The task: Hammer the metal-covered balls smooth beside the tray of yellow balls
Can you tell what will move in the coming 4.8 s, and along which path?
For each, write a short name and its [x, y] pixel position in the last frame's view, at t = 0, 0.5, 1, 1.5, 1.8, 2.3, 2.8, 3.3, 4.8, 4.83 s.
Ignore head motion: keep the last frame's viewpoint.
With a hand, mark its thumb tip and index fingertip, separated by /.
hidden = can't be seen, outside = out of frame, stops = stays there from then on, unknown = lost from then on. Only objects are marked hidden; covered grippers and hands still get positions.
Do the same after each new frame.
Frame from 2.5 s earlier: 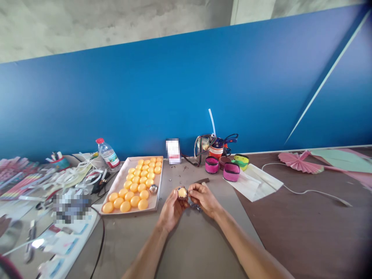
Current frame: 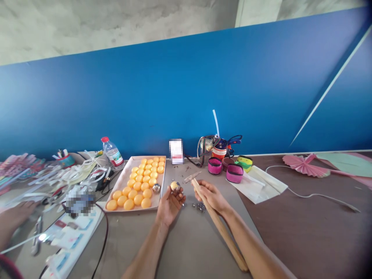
wooden-handled hammer: [193, 180] [188, 187] [194, 180] [189, 185] [190, 185] [193, 181] [186, 188] [188, 185] [207, 180] [207, 180]
right hand: [197, 187]/[192, 187] [193, 190]/[191, 193] [195, 187]/[192, 190] [194, 188]/[191, 191] [195, 187]/[191, 190] [194, 188]/[191, 191] [189, 191]/[188, 195] [189, 192]/[185, 193] [211, 189]/[208, 182] [211, 189]/[207, 182]

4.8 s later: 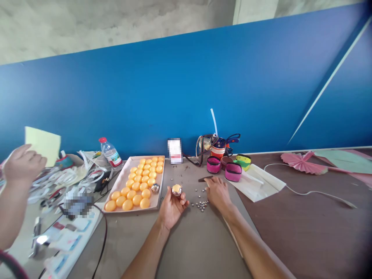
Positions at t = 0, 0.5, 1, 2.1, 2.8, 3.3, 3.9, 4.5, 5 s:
yellow ball partly covered with metal tacks: [177, 190] [178, 191] [180, 193] [183, 193] [184, 193] [178, 190] [180, 192] stops
left hand: [171, 186]/[181, 190] [173, 187]/[183, 191] [175, 187]/[184, 189] [179, 189]/[184, 187] [180, 190]/[186, 188] [173, 186]/[180, 186] [175, 187]/[182, 187] stops

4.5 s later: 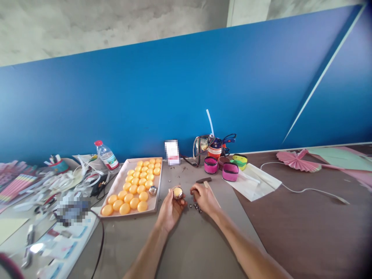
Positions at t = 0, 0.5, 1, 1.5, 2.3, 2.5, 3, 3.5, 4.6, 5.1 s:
right hand: [194, 191]/[191, 193] [189, 192]/[189, 192] [187, 195]/[188, 197] [186, 196]/[188, 198] [195, 195]/[193, 192] [195, 198]/[194, 199] [203, 195]/[199, 196] [201, 191]/[197, 193] [193, 192]/[191, 193] [187, 194]/[185, 195]

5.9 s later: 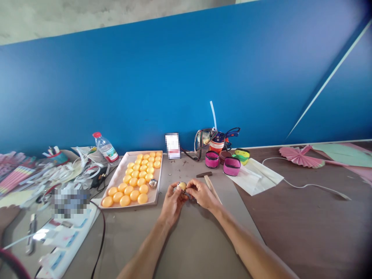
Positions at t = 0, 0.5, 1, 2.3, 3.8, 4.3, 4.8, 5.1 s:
left hand: [181, 187]/[180, 185] [182, 188]/[181, 186] [176, 184]/[180, 185] [176, 183]/[181, 185] [182, 188]/[181, 181] [185, 190]/[183, 181] [186, 191]/[183, 182] [187, 192]/[184, 182]
right hand: [187, 190]/[188, 190] [187, 189]/[189, 191] [190, 193]/[190, 189] [195, 184]/[194, 182] [191, 185]/[192, 184] [190, 185]/[190, 188] stops

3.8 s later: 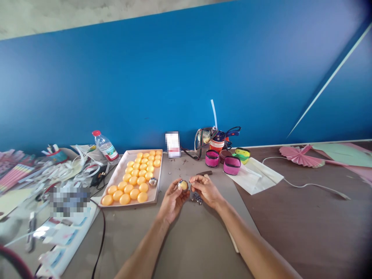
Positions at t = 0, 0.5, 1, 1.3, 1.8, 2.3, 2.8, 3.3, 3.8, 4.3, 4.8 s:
left hand: [182, 187]/[181, 180] [185, 188]/[182, 180] [186, 190]/[183, 180] [187, 190]/[184, 181] [188, 192]/[186, 182] [188, 193]/[187, 183] [187, 191]/[184, 180] [181, 186]/[179, 180] stops
right hand: [191, 184]/[192, 183] [190, 184]/[190, 187] [190, 185]/[190, 188] [191, 186]/[191, 187] [190, 188]/[191, 188] [190, 188]/[191, 188] [193, 181]/[194, 183] [194, 197]/[191, 193] [193, 188]/[189, 190] [191, 192]/[190, 194] [193, 192]/[191, 195]

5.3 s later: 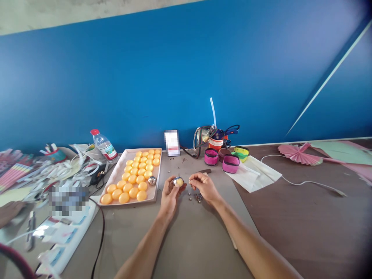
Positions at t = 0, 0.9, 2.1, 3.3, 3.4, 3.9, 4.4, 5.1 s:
left hand: [179, 184]/[176, 178] [186, 189]/[183, 181] [180, 184]/[177, 177] [180, 184]/[177, 178] [180, 184]/[177, 178] [181, 185]/[178, 178] [182, 186]/[180, 179] [184, 188]/[182, 180]
right hand: [190, 181]/[190, 181] [189, 185]/[190, 186] [191, 195]/[188, 191] [193, 187]/[189, 189] [193, 184]/[190, 184] [189, 182]/[189, 183] [188, 184]/[188, 185] [189, 185]/[191, 186]

